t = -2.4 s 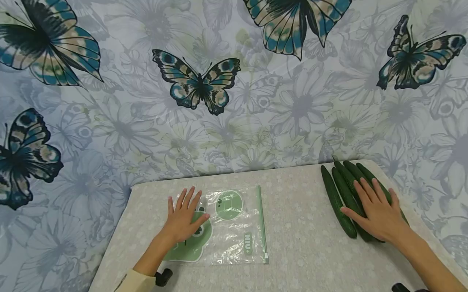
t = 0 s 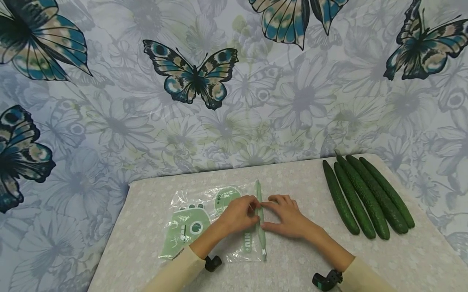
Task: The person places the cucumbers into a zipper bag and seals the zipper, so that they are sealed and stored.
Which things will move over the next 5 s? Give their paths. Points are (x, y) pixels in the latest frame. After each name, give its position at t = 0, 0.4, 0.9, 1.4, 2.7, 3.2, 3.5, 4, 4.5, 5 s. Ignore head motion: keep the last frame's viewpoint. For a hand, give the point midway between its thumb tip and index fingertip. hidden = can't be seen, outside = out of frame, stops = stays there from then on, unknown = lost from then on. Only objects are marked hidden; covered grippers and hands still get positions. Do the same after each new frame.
green cucumber: (338, 198) (338, 198) (338, 198) (338, 198) (338, 198) (338, 198) (340, 198) (345, 194) (359, 183) (358, 182)
left hand: (253, 213) (244, 209) (230, 202) (222, 201) (239, 204) stops
right hand: (255, 215) (255, 215) (254, 215) (255, 216) (300, 204) (339, 217) (342, 220) (348, 212) (373, 193) (379, 190)

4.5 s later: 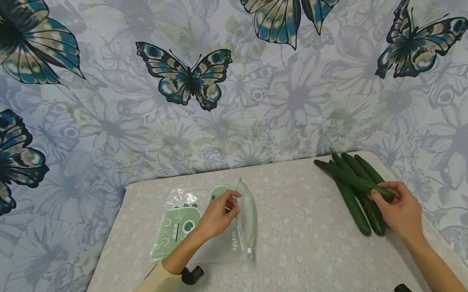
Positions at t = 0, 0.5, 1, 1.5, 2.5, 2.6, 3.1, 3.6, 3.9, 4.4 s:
clear zipper bag with green cartoon print: (205, 223) (205, 223) (205, 223) (206, 223) (212, 219) (213, 219) (217, 217) (222, 215) stops
green cucumber: (353, 180) (353, 180) (335, 186) (307, 199) (264, 214) (260, 215) (246, 215) (237, 215) (236, 219) (237, 220)
left hand: (235, 203) (235, 202) (236, 201) (237, 200) (243, 196) (244, 196) (249, 194) (253, 192) (247, 192) (240, 199)
right hand: (368, 190) (373, 187) (360, 190) (333, 196) (290, 207) (286, 207) (271, 207) (262, 208) (261, 212) (264, 215)

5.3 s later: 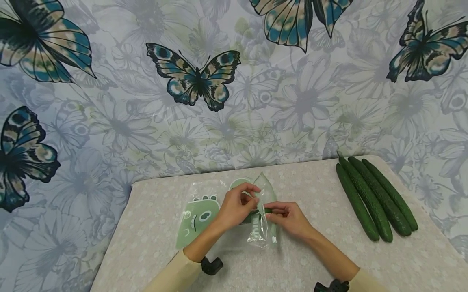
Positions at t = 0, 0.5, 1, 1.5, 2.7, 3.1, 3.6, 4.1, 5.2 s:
green cucumber: (235, 221) (233, 234) stops
green cucumber: (357, 202) (357, 202) (357, 202) (357, 202) (374, 189) (361, 191) (332, 203) (308, 218) (251, 231)
right hand: (259, 212) (277, 212) (335, 213) (364, 228) (396, 200) (390, 201) (366, 203) (337, 209) (279, 219)

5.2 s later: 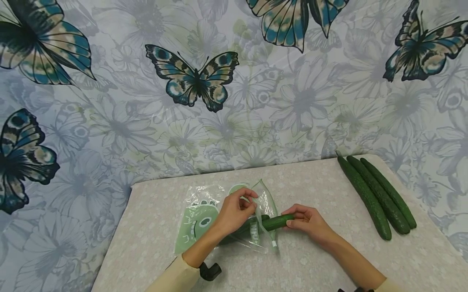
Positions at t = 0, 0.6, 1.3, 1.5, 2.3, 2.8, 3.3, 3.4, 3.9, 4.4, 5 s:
clear zipper bag with green cartoon print: (227, 219) (223, 220) (223, 219) (223, 220) (218, 222) stops
green cucumber: (251, 230) (237, 234) (237, 237) (236, 238) (228, 240) stops
long green cucumber with stem: (368, 197) (368, 197) (368, 197) (368, 197) (368, 197) (368, 197) (369, 197) (370, 197) (371, 198) (382, 188) (377, 187)
left hand: (251, 201) (252, 202) (253, 202) (254, 203) (255, 204) (247, 205) (235, 206) stops
right hand: (278, 219) (264, 222) (268, 226) (267, 227) (260, 235) (298, 223) (369, 217) (374, 219) (375, 219) (407, 204) (412, 200)

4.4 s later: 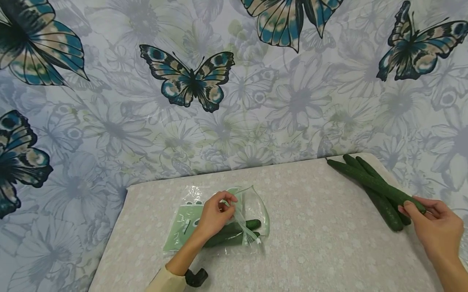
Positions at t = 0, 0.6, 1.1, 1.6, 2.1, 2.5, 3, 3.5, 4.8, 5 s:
long green cucumber with stem: (377, 186) (372, 185) (357, 191) (336, 197) (314, 205) (297, 207) (290, 207) (279, 210) (242, 210) (238, 210)
left hand: (229, 205) (230, 204) (232, 204) (233, 203) (235, 203) (237, 203) (235, 200) (238, 199) stops
right hand: (401, 201) (406, 197) (392, 200) (373, 201) (347, 203) (326, 203) (318, 203) (309, 204) (263, 202) (257, 202)

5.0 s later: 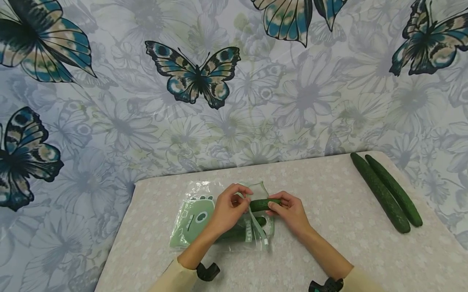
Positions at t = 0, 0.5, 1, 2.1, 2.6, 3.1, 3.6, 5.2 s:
long green cucumber with stem: (243, 208) (229, 210) (227, 214) (247, 214) stops
thick green cucumber: (381, 192) (381, 192) (381, 192) (381, 192) (381, 192) (381, 193) (381, 193) (371, 184)
left hand: (246, 197) (244, 196) (240, 197) (239, 199) (241, 199) (237, 199) stops
right hand: (262, 200) (249, 201) (244, 209) (262, 212) (327, 208) (391, 214) (394, 220) (412, 200)

